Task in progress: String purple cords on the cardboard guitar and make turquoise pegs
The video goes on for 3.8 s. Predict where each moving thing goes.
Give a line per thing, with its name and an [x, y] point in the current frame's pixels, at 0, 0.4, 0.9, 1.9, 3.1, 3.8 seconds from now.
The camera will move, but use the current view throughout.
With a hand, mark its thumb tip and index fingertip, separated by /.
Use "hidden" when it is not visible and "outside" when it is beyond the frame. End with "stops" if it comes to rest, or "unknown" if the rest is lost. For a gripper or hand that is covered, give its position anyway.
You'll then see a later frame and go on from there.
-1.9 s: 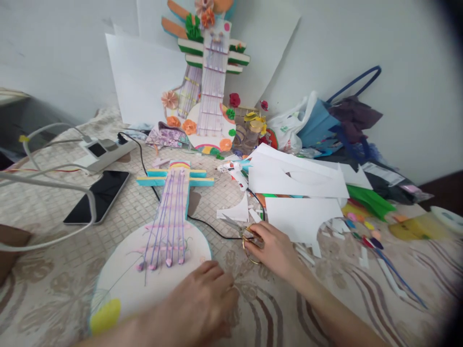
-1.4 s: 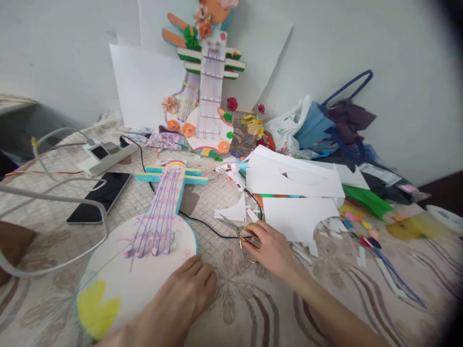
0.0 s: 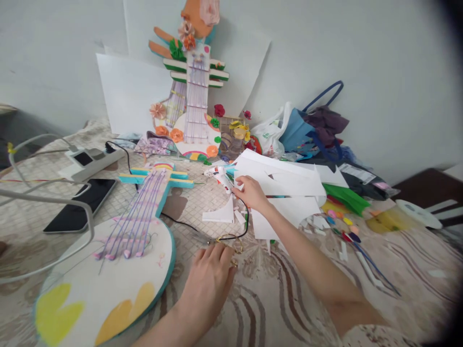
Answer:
large white sheet with a slit: [279, 177] [279, 177] [279, 177] [267, 164] [288, 162] [283, 160]
white sheet with a curved cutout: [289, 213] [289, 213] [289, 213] [289, 213] [273, 180] [261, 164]
left hand: [228, 266]/[235, 261] [226, 257]/[231, 255] [226, 246]/[230, 243] [245, 245]/[252, 243] [251, 252]/[256, 253] [250, 250]/[252, 254]
right hand: [233, 189]/[234, 183] [225, 189]/[225, 184] [230, 187]/[231, 180] [290, 175]/[288, 163] [288, 186]/[281, 168] [278, 172]/[276, 164]

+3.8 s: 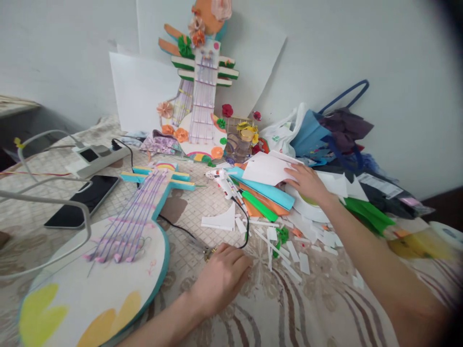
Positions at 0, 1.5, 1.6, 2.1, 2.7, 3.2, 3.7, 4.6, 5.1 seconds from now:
large white sheet with a slit: [293, 166] [294, 189] stops
white sheet with a curved cutout: [268, 170] [263, 184] stops
large turquoise paper sheet: [266, 191] [280, 204] [285, 207] [291, 201] [292, 201] [283, 217] stops
small turquoise paper strip: hidden hidden hidden [246, 195] [246, 195] [246, 195] [249, 199] [220, 241] [226, 233]
left hand: [248, 267]/[250, 271] [240, 267]/[250, 267] [237, 263]/[251, 264] [236, 259]/[248, 257] [238, 259]/[243, 260] [223, 244]/[229, 240] [223, 236]/[226, 234] [230, 241]/[226, 241] [229, 244]/[216, 233]
right hand: [287, 179]/[285, 170] [297, 201]/[290, 196] [308, 204]/[299, 200] [312, 211]/[307, 204] [306, 207]/[309, 202] [252, 198]/[248, 190] [256, 198]/[251, 197] [233, 248]/[231, 238] [237, 244]/[234, 242]

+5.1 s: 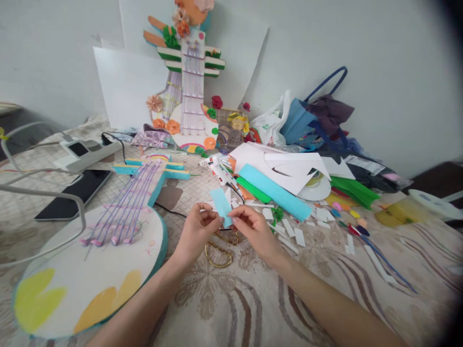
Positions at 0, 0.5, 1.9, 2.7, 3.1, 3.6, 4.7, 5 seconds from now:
small turquoise paper strip: [221, 207] [221, 205] [227, 203] [225, 209] [226, 217] [229, 217] [227, 238] [226, 238]
left hand: [225, 219]/[213, 211] [227, 223]/[224, 214] [227, 217]/[233, 213] [224, 221]/[228, 213] [223, 219]/[229, 217] [224, 219]/[227, 221] [225, 212]/[224, 225] [224, 213]/[222, 225]

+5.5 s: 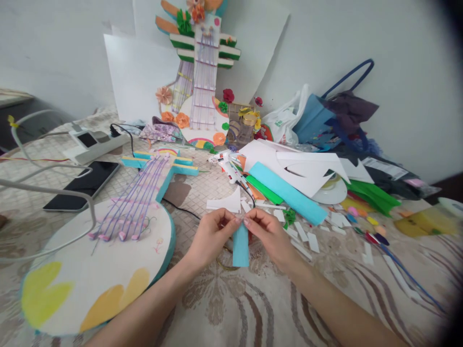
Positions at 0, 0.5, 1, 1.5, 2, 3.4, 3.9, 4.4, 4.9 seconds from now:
small turquoise paper strip: [241, 244] [243, 244] [243, 244] [243, 243] [243, 242] [241, 236] stops
left hand: [241, 219]/[235, 228] [242, 217]/[237, 226] [237, 212]/[237, 226] [240, 215]/[237, 227] [239, 216]/[237, 224] [239, 225]/[239, 218] [235, 224]/[240, 220] [235, 222]/[241, 217] [235, 223]/[241, 223]

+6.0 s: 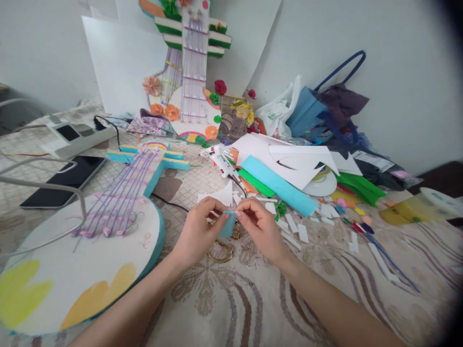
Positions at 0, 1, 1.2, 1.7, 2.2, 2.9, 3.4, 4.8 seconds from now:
right hand: [238, 212]/[237, 216] [215, 260]/[201, 234] [242, 217]/[233, 197] [235, 213]/[237, 219] [221, 250]/[208, 221] [235, 212]/[237, 215] [234, 213]/[234, 214] [234, 217]/[236, 217]

